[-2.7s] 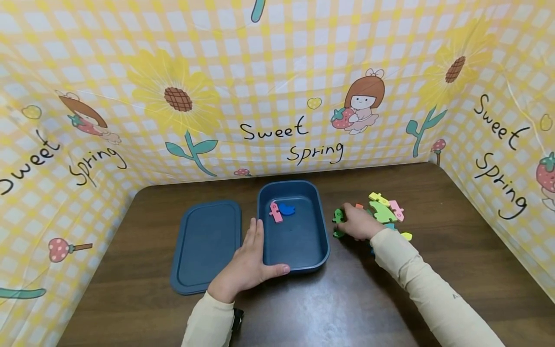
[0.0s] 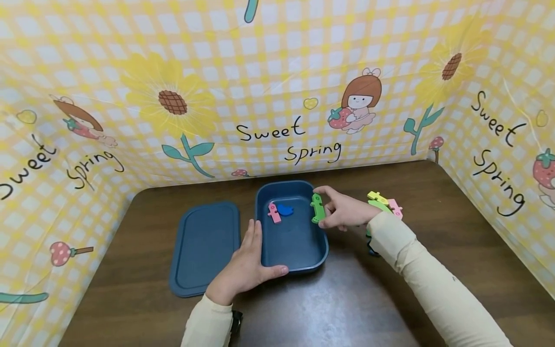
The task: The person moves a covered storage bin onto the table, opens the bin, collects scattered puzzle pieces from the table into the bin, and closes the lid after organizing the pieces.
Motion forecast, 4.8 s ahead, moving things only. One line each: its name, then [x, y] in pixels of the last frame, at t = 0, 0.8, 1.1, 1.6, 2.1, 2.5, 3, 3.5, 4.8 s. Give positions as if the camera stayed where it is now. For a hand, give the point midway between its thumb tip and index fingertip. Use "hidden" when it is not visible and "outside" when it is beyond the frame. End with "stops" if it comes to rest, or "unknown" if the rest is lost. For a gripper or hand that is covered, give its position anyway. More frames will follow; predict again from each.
green curved puzzle piece: [317, 209] [305, 200] [303, 199] [303, 198] [302, 197] [302, 196] [300, 201] [299, 219] [299, 219]
right hand: [306, 206] [293, 197] [291, 197] [291, 196] [291, 195] [290, 195] [289, 192] [291, 188] [346, 221]

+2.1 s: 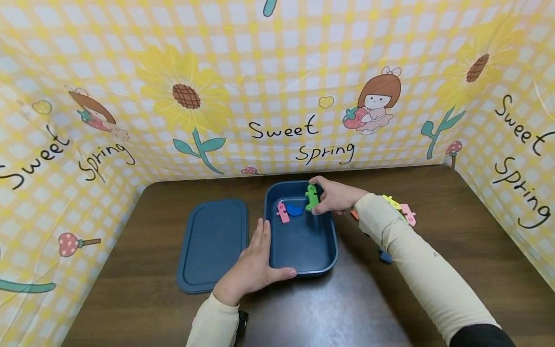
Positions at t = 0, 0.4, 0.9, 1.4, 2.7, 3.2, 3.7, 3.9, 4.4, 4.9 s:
green curved puzzle piece: [312, 198] [312, 197] [310, 202] [308, 221] stops
right hand: [300, 196] [300, 195] [299, 192] [301, 188] [357, 224] [356, 224] [355, 223] [355, 220] [353, 217] [351, 214]

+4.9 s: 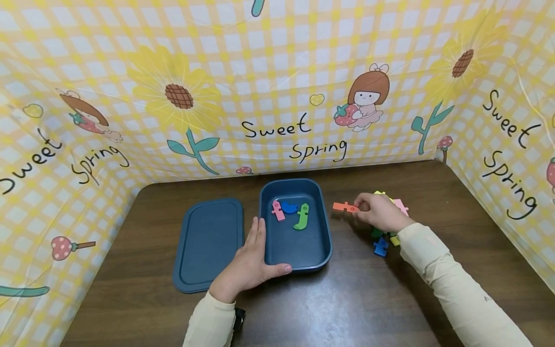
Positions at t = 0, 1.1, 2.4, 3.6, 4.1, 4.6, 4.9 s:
orange puzzle piece: [345, 207] [330, 207] [308, 215] [287, 222] [288, 221] [284, 217] [283, 217]
right hand: [345, 211] [329, 211] [307, 219] [285, 227] [285, 225] [281, 222] [280, 222]

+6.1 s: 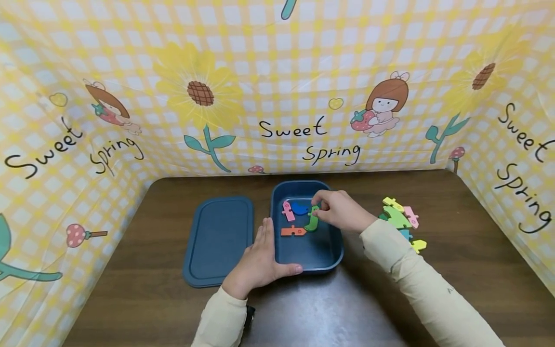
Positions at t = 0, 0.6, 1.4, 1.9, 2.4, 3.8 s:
light pink puzzle piece: [411, 217] [412, 216] [413, 216] [415, 216] [418, 215] [390, 207]
right hand: [303, 209] [350, 203] [407, 222] [410, 223] [412, 222] [385, 212]

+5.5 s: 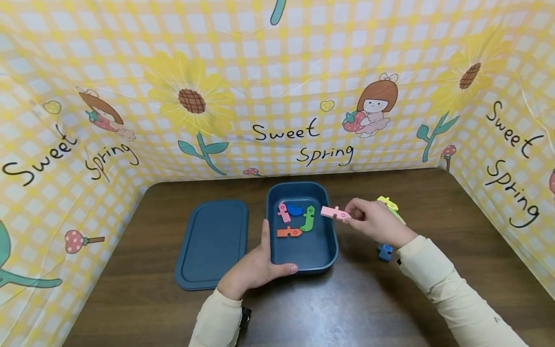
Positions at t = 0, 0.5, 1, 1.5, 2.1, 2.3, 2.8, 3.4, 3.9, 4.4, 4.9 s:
light pink puzzle piece: [336, 214] [324, 218] [313, 223] [301, 229] [292, 232] [290, 232] [288, 232] [287, 233] [287, 233] [294, 250] [294, 250]
right hand: [334, 219] [324, 222] [312, 226] [300, 232] [292, 235] [290, 235] [288, 235] [286, 236] [285, 235] [291, 227] [330, 212]

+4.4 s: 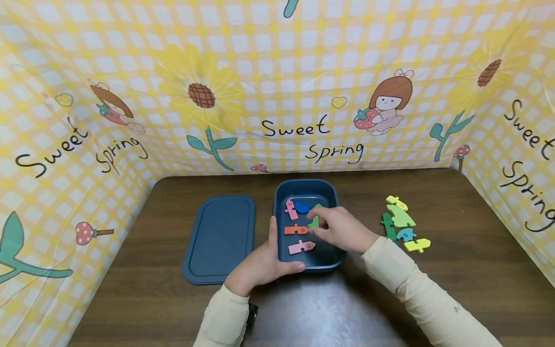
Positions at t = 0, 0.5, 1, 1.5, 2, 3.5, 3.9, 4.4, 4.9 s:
yellow pointed puzzle piece: [417, 245] [417, 245] [417, 245] [417, 245] [419, 250] [403, 246] [393, 243] [376, 239] [359, 236]
right hand: [299, 225] [339, 211] [385, 218] [412, 236] [413, 251] [398, 248] [387, 245] [371, 241] [355, 238]

